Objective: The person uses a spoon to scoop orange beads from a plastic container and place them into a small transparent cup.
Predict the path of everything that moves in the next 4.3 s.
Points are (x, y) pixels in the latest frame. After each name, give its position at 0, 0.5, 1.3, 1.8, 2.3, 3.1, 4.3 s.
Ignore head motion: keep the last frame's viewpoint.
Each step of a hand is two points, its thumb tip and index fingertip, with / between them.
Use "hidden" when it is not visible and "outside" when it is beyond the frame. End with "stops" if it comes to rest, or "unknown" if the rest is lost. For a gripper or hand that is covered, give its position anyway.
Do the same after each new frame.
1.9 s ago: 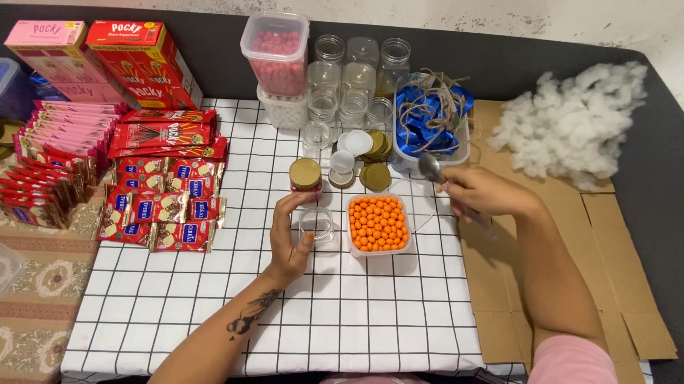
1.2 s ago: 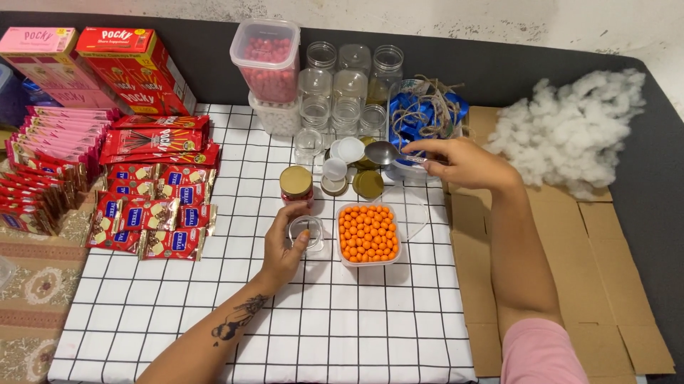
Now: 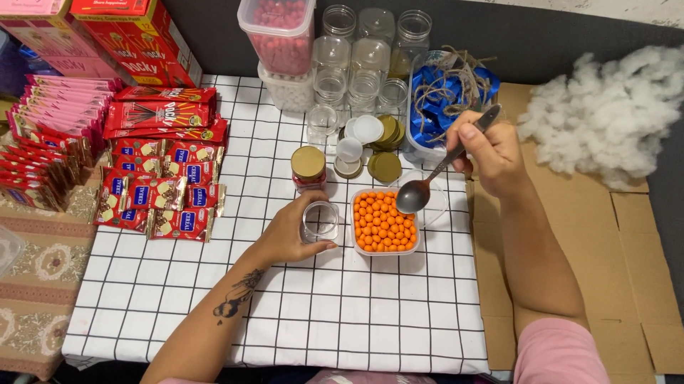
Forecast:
metal spoon: (446, 161) (423, 168) (419, 158) (394, 170) (406, 179) (434, 164) (405, 163)
right hand: (461, 126)/(444, 150) (428, 134)/(419, 155) (442, 117)/(425, 137) (425, 145)/(402, 160) (438, 169)/(412, 174) (461, 131)/(455, 125) (432, 130)/(431, 129)

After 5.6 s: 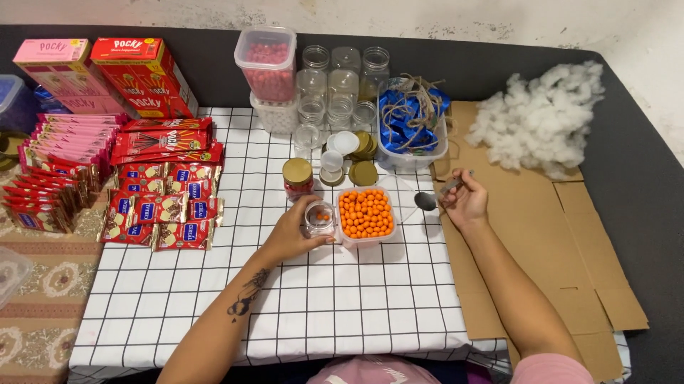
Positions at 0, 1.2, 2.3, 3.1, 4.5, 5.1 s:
metal spoon: (441, 191) (431, 186) (435, 186) (451, 181) (413, 182) (391, 185)
right hand: (465, 168)/(456, 173) (460, 180)/(449, 181) (462, 179)/(452, 180) (497, 169)/(475, 175) (442, 147)/(425, 169) (422, 168)/(403, 182)

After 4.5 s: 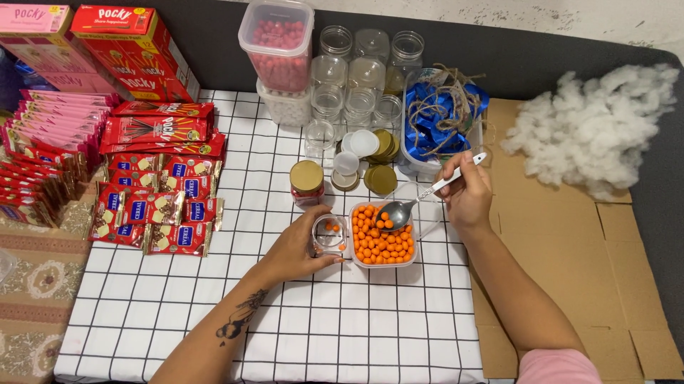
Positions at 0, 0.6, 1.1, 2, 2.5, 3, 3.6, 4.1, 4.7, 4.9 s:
metal spoon: (432, 190) (408, 198) (396, 213) (424, 198) (433, 193) (416, 200) (395, 212) (452, 201) (427, 199) (422, 197)
right hand: (469, 151)/(447, 174) (447, 182)/(422, 193) (425, 217)/(405, 213) (451, 163)/(433, 183) (475, 157)/(451, 176) (462, 184)/(435, 192) (422, 218)/(407, 212) (501, 182)/(470, 196) (459, 170)/(439, 189) (455, 162)/(437, 181)

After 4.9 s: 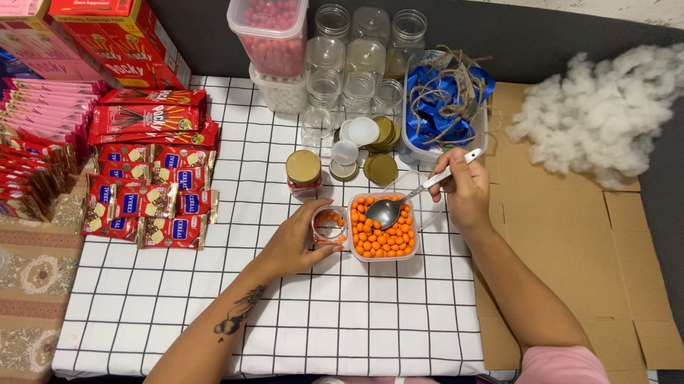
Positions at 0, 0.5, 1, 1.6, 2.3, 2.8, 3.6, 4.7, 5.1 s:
metal spoon: (423, 187) (432, 178) (399, 205) (460, 197) (433, 193) (441, 179) (399, 193) (454, 195) (427, 192)
right hand: (458, 151)/(439, 171) (478, 147)/(454, 165) (433, 209)/(412, 203) (499, 188)/(472, 193) (456, 155)/(441, 178) (480, 141)/(457, 161) (441, 178)/(419, 187) (495, 168)/(466, 187) (460, 158)/(441, 179)

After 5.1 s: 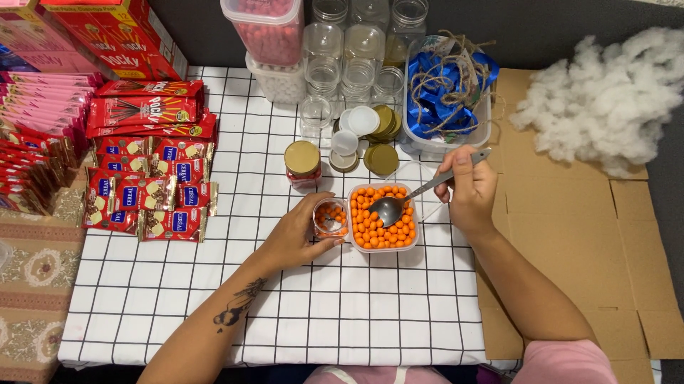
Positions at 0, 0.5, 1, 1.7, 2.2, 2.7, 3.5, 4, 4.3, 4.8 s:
metal spoon: (430, 185) (438, 174) (398, 189) (388, 203) (476, 181) (428, 228) (450, 196) (442, 175) (443, 172) (399, 189)
right hand: (464, 150)/(444, 171) (485, 140)/(460, 156) (443, 182)/(420, 184) (432, 214)/(408, 207) (533, 154)/(500, 170) (462, 223)/(438, 227) (485, 175)/(461, 191) (483, 136)/(461, 155) (492, 139)/(466, 153) (447, 184)/(422, 186)

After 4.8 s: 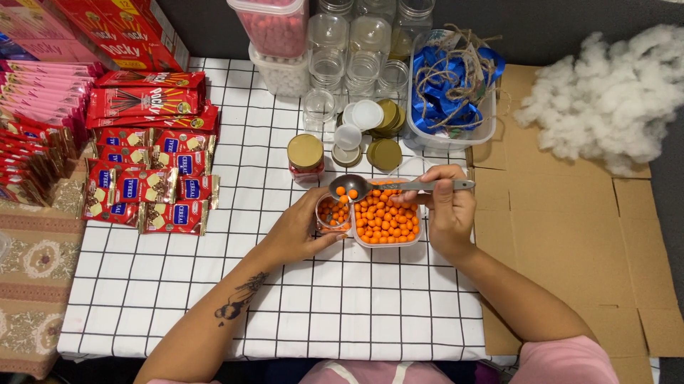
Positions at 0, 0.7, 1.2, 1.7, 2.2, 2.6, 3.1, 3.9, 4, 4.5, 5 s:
metal spoon: (402, 186) (430, 176) (533, 138) (531, 149) (532, 152) (529, 154) (525, 159) (521, 168) (520, 167) (494, 188) (499, 195)
small transparent cup: (332, 213) (332, 213) (331, 215) (325, 216) (323, 220) (317, 218) (320, 216) (329, 216) (330, 216) (336, 220) (341, 224)
left hand: (341, 236)/(335, 192) (340, 236)/(335, 192) (340, 240)/(333, 189) (337, 244)/(330, 192) (333, 249)/(329, 197) (331, 247)/(327, 196) (331, 245)/(323, 190) (339, 246)/(333, 200) (339, 248)/(334, 196) (355, 249)/(340, 196) (358, 253)/(344, 201)
right hand: (451, 180)/(425, 183) (490, 184)/(461, 174) (569, 99)/(550, 115) (558, 110)/(544, 127) (555, 109)/(543, 127) (551, 111)/(541, 128) (545, 117)/(535, 134) (544, 128)/(534, 143) (546, 128)/(535, 143) (506, 136)/(499, 160) (519, 152)/(508, 172)

